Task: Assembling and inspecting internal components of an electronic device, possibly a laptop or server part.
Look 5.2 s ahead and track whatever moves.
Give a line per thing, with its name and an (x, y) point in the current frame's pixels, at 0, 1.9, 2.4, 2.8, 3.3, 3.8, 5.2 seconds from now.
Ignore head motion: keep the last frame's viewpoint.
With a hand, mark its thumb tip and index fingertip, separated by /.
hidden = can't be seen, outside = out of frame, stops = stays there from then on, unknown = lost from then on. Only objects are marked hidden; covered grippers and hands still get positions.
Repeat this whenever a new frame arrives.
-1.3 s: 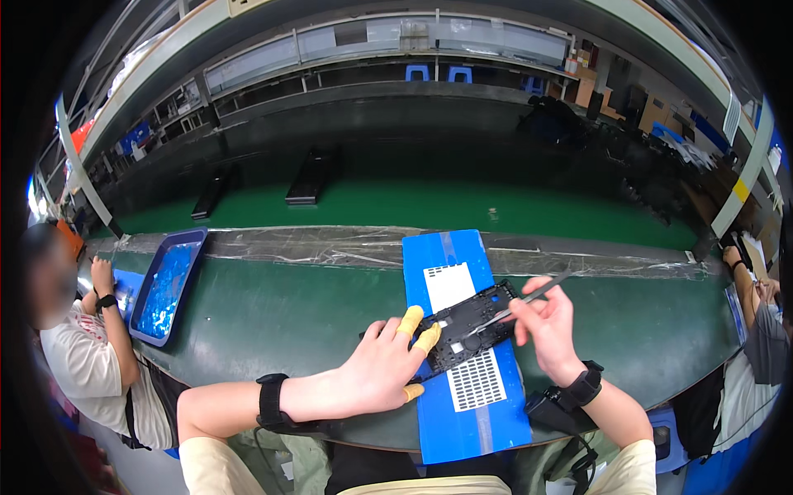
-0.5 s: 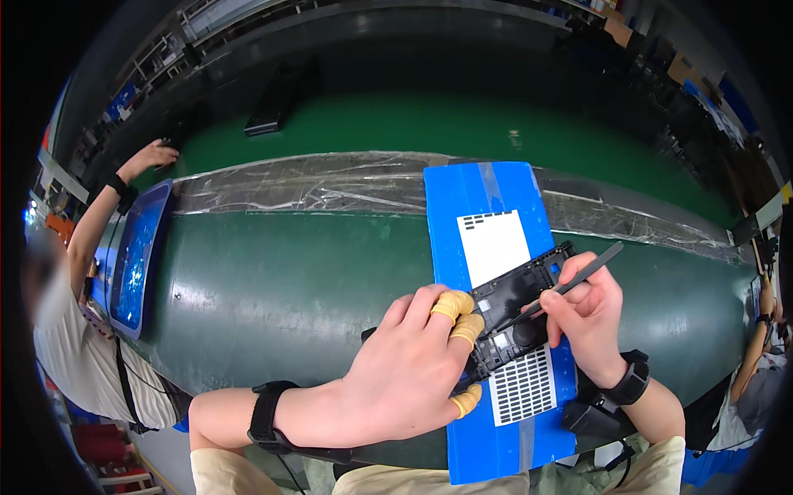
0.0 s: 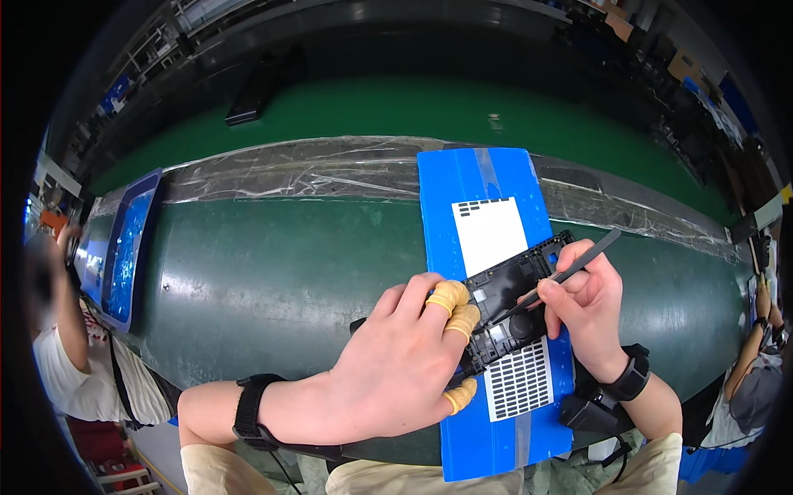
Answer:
dark metal tweezers: (555, 280) (553, 274) (553, 275) (553, 275) (553, 275) (561, 269) (570, 300)
black plastic device housing: (498, 312) hidden (498, 311) (498, 311) (498, 311) (508, 326) (286, 375)

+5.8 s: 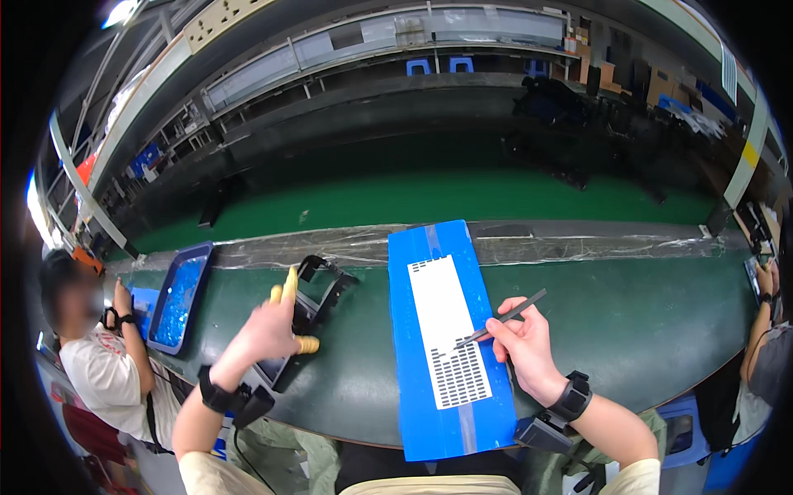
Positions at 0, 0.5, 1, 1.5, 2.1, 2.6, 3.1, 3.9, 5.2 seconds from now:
dark metal tweezers: (502, 319) (493, 330) (547, 271) (536, 292) (580, 275) (502, 285) (480, 282) (473, 288) (472, 288)
black plastic device housing: (301, 322) (337, 201) (252, 207) stops
black plastic device housing: (555, 166) (555, 166) (555, 166) (555, 166) (516, 177) (412, 306) (413, 304) (418, 309) (421, 313)
left hand: (314, 348)/(290, 269) (349, 198)/(303, 170) (338, 255)/(322, 213) (469, 175)/(477, 156) (446, 216)/(451, 208) (414, 367)/(405, 341) (422, 354)/(410, 308) stops
right hand: (491, 321)/(502, 310) (485, 332)/(496, 320) (551, 264)/(562, 259) (537, 287)/(546, 280) (578, 270)/(591, 265) (493, 285)/(509, 271) (469, 285)/(483, 270) stops

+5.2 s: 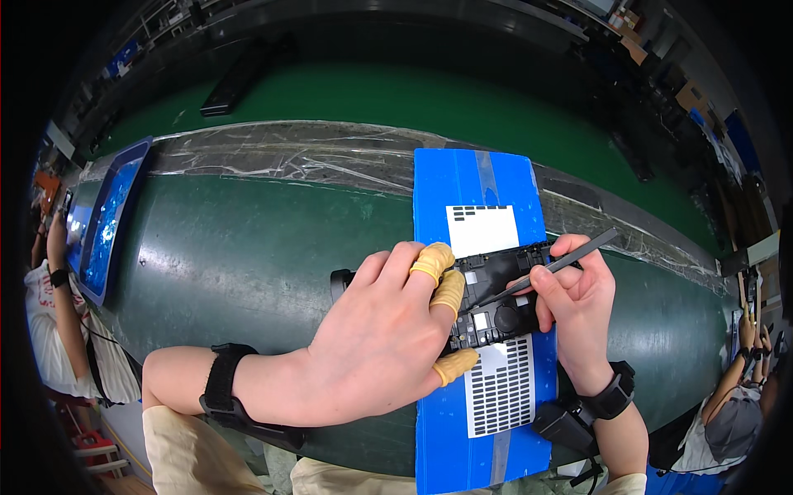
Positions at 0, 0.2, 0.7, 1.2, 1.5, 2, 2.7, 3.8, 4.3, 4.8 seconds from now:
dark metal tweezers: (545, 269) (547, 269) (548, 268) (562, 268) (601, 287) (582, 305) (584, 300) (576, 304) (613, 295) (620, 285)
black plastic device housing: (478, 301) (480, 300) (479, 300) (473, 292) (483, 290) (462, 272) (307, 239) (336, 78) stops
black plastic device housing: (629, 151) (629, 151) (629, 151) (629, 151) (629, 151) (629, 151) (629, 151) (543, 102) (538, 120) (511, 283)
left hand: (454, 359)/(447, 286) (456, 358)/(449, 285) (455, 355)/(453, 288) (453, 352)/(459, 312) (452, 351)/(460, 265) (384, 385)/(276, 165) (411, 232)/(382, 126) (499, 84)/(521, 79) (512, 163)/(531, 153) (470, 332)/(476, 243)
right hand: (539, 267)/(556, 249) (539, 267)/(556, 250) (540, 268)/(557, 250) (562, 259)/(573, 242) (609, 277)/(619, 269) (587, 298)/(592, 291) (573, 302)/(582, 291) (568, 306)/(576, 293) (623, 290)/(629, 280) (623, 278)/(635, 270)

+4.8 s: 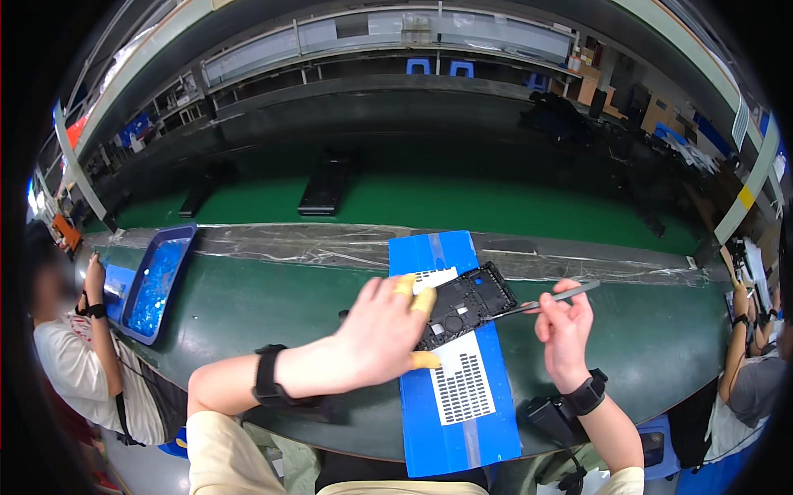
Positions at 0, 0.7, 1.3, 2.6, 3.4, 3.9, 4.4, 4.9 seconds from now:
dark metal tweezers: (545, 301) (484, 299) (479, 302) (493, 293) (520, 321) (520, 323) (518, 319) (532, 300)
black plastic device housing: (449, 309) (438, 329) (439, 330) (441, 329) (468, 323) (367, 330) (356, 321) (385, 179)
left hand: (433, 348)/(425, 290) (419, 375)/(413, 325) (417, 377)/(412, 328) (417, 370)/(429, 340) (369, 368)/(323, 264) (391, 302)/(365, 221) (333, 354)/(323, 268) (387, 153)/(348, 126)
right hand: (545, 295)/(557, 287) (475, 302)/(485, 288) (473, 305)/(481, 289) (503, 281)/(511, 275) (512, 320)/(520, 312) (508, 324)/(517, 314) (515, 318)/(522, 308) (533, 294)/(543, 289)

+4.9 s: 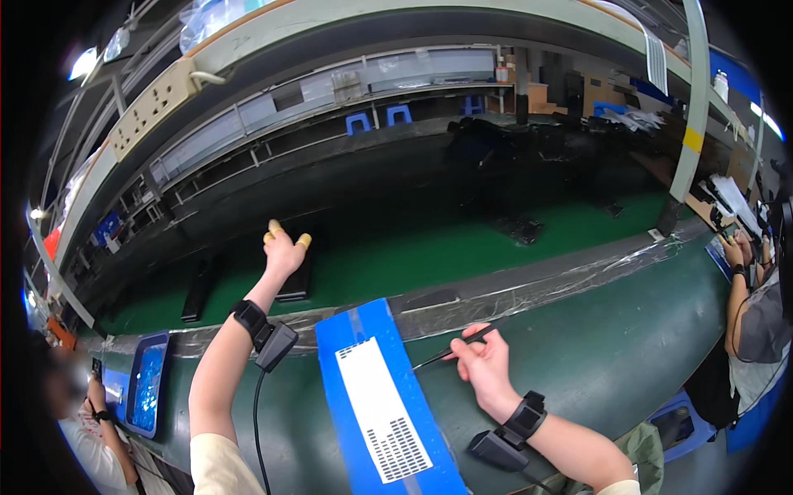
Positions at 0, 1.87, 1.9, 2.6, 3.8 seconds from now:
dark metal tweezers: (456, 346) (402, 365) (401, 364) (397, 370) (394, 371)
black plastic device housing: (295, 270) (238, 288) stops
black plastic device housing: (508, 220) (347, 403) (348, 401) (356, 399) (349, 399)
left hand: (306, 237)/(268, 221) (359, 440)/(343, 403) (360, 441)/(343, 403) (356, 442)/(342, 394) (356, 441)/(343, 386)
right hand: (455, 341)/(466, 332) (389, 370)/(398, 356) stops

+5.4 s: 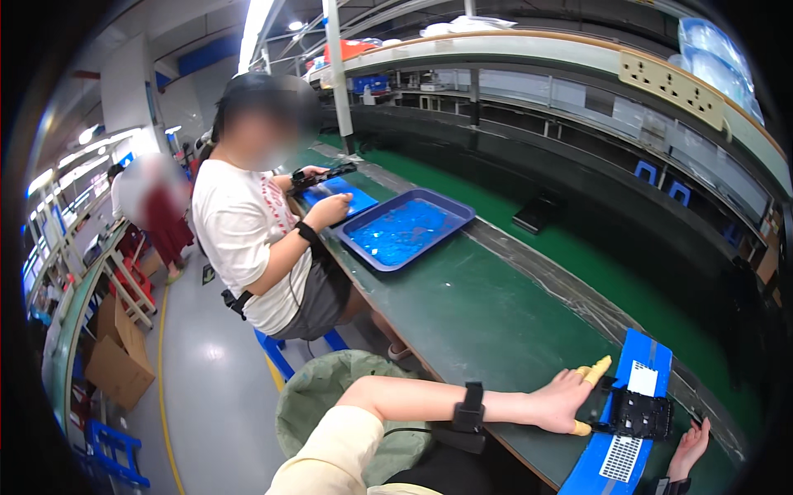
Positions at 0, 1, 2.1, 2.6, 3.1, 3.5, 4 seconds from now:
dark metal tweezers: (694, 417) (685, 457) (674, 435) (658, 431) (656, 429) (658, 433) (674, 419)
black plastic device housing: (632, 412) (557, 344) (627, 264) stops
left hand: (582, 423)/(603, 355) (507, 383)/(539, 316) (597, 400)/(612, 370) (592, 441)/(620, 411) (593, 438)/(622, 410) (592, 430)/(617, 410) (604, 408)/(609, 404)
right hand: (707, 423)/(703, 419) (697, 454)/(695, 452) (680, 429)/(682, 430) (655, 427)/(662, 426) (656, 427)/(662, 423) (663, 429)/(668, 426) (676, 413)/(682, 413)

